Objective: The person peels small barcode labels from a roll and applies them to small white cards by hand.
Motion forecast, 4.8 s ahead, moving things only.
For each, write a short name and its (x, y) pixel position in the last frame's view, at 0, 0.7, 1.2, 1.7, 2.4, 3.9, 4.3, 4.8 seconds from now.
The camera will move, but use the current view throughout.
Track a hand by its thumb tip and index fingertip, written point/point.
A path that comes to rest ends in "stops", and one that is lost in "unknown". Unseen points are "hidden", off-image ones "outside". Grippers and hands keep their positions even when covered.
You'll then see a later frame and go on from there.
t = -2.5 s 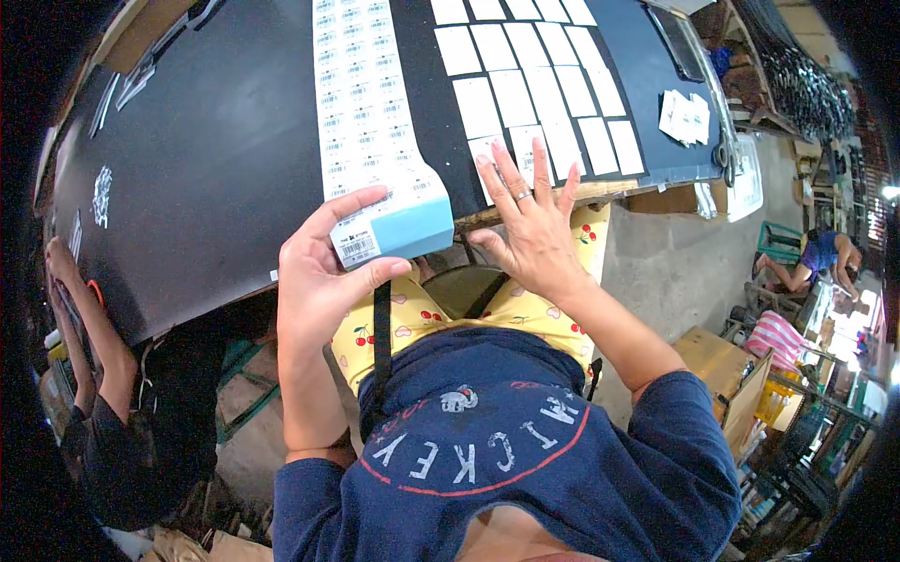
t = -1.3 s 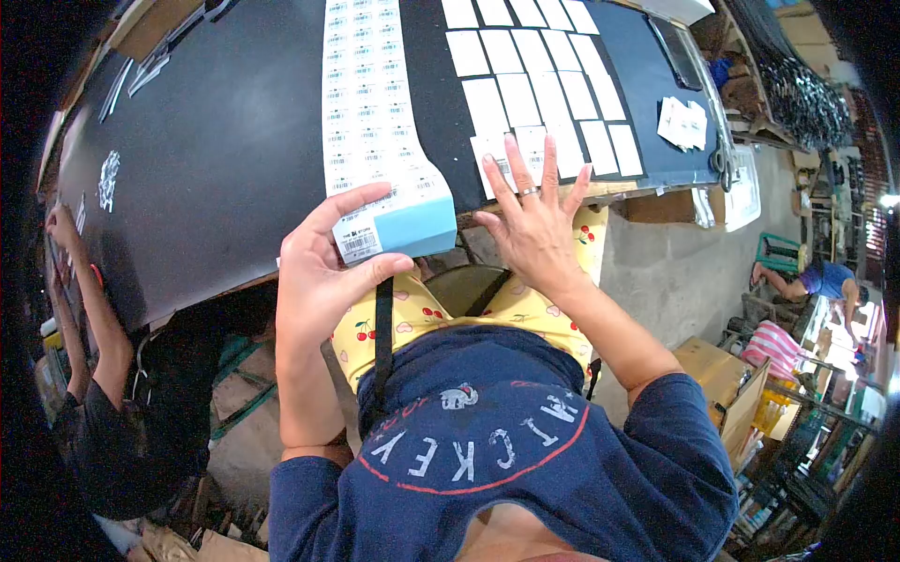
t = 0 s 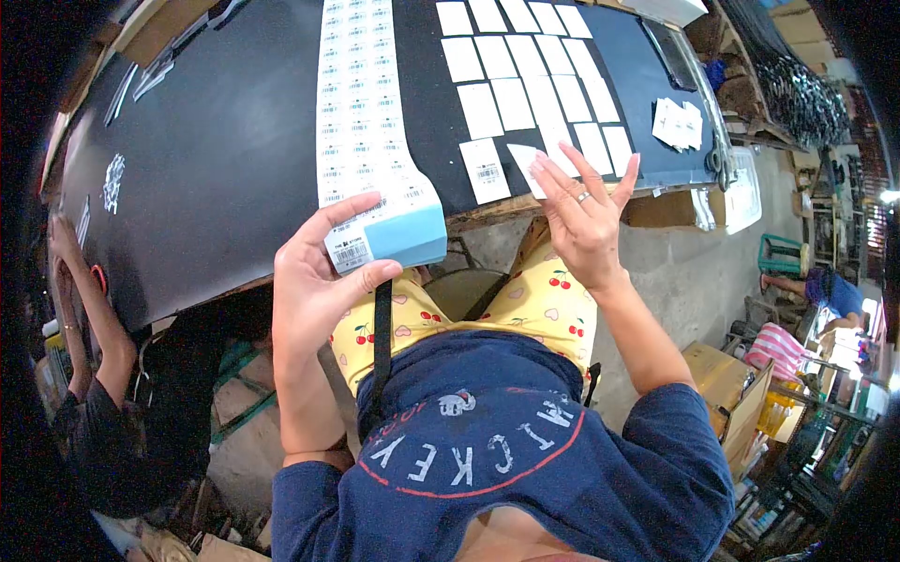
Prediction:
barcode label strip with blue backing: (366, 152) (354, 155) (354, 151) (375, 107) (386, 82) (365, 135) stops
small white card: (484, 170) (484, 170) (477, 183) (458, 188) (683, 125) hidden hidden hidden
small white card: (532, 169) (509, 149) hidden hidden hidden hidden hidden hidden
small barcode label: (349, 251) (339, 253) (335, 247) (343, 242) (353, 244) (379, 213) stops
left hand: (399, 265)/(376, 198) (391, 266)/(365, 200) (385, 260)/(363, 196) (386, 251)/(370, 195) (387, 244)/(380, 195) (389, 221)/(390, 190) stops
right hand: (547, 197)/(533, 170) (481, 189)/(490, 145) (480, 211)/(497, 169) (477, 205)/(482, 170) (691, 125)/(723, 127) (409, 220)/(393, 200) (407, 216)/(398, 204) (406, 220)/(404, 209)

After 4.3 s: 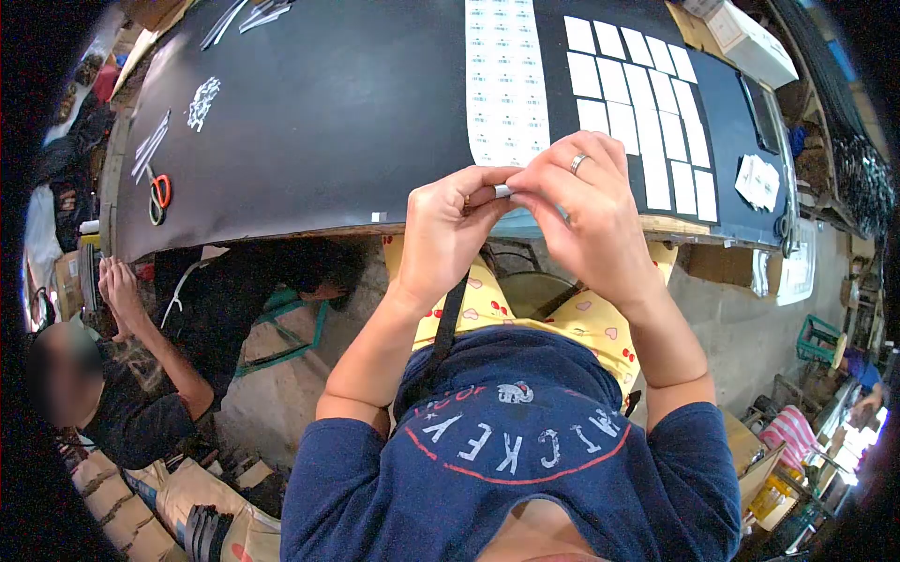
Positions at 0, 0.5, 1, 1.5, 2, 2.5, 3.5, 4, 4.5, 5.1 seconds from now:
small barcode label: (502, 191) (505, 195) (509, 189) (506, 193) (502, 197) (501, 192) (540, 198) (601, 125) stops
left hand: (505, 200)/(514, 176) (509, 203)/(516, 180) (512, 202)/(518, 177) (508, 204)/(518, 179) (503, 206)/(513, 182) (510, 204)/(512, 180) (497, 216)/(491, 154) (494, 240)/(488, 175) unknown
right hand: (531, 201)/(529, 187) (529, 205)/(533, 194) (541, 204)/(541, 187) (523, 209)/(525, 191) (519, 209)/(521, 196) (526, 203)/(513, 186) (575, 217)/(558, 206) (601, 121)/(599, 115) stops

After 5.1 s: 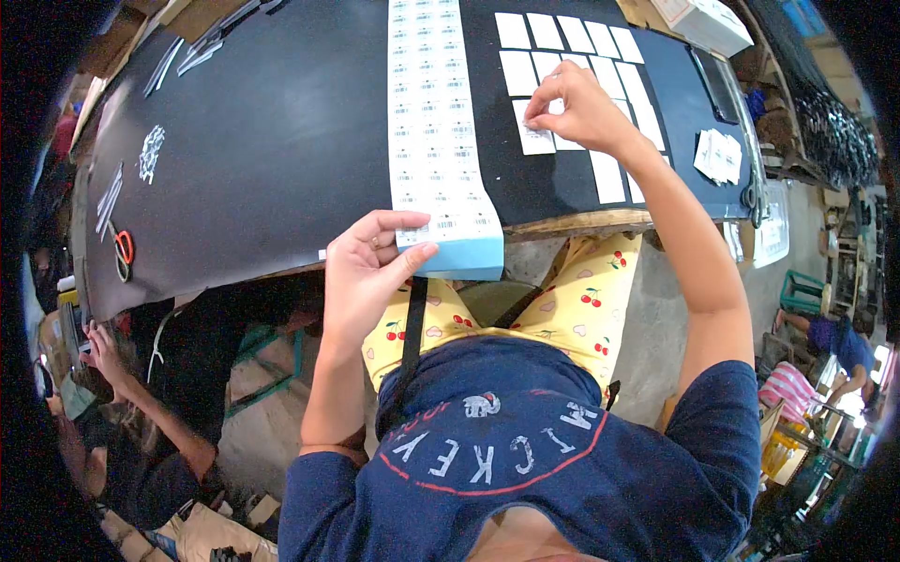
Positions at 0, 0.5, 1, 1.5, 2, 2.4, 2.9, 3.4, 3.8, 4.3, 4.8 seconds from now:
barcode label strip with blue backing: (436, 148) (437, 149) (437, 148) (432, 153) (440, 145) (443, 140) (440, 134) (438, 130) (436, 129) (430, 131) (422, 132)
small barcode label: (482, 219) (480, 227) (482, 223) (483, 221) (490, 213) (493, 196) (492, 184) (492, 185) (491, 183) (485, 188) (485, 174)
left hand: (432, 249)/(422, 217) (430, 245)/(426, 209) (437, 250)/(435, 204) (440, 249)/(428, 193) (462, 237)/(448, 177) (455, 214)/(452, 190) (456, 206)/(453, 185) (459, 204)/(459, 186) (455, 207)/(456, 188) (458, 209)/(460, 190) (463, 211)/(458, 174)
right hand: (536, 124)/(538, 118) (532, 138)/(536, 88) (503, 176)/(523, 111) (510, 189)/(516, 135) (482, 228)/(481, 188) (482, 207)/(481, 192) (476, 198)/(481, 184) (474, 201)/(478, 188) (479, 193)/(478, 185) (494, 207)/(487, 179) (514, 208)/(493, 191)

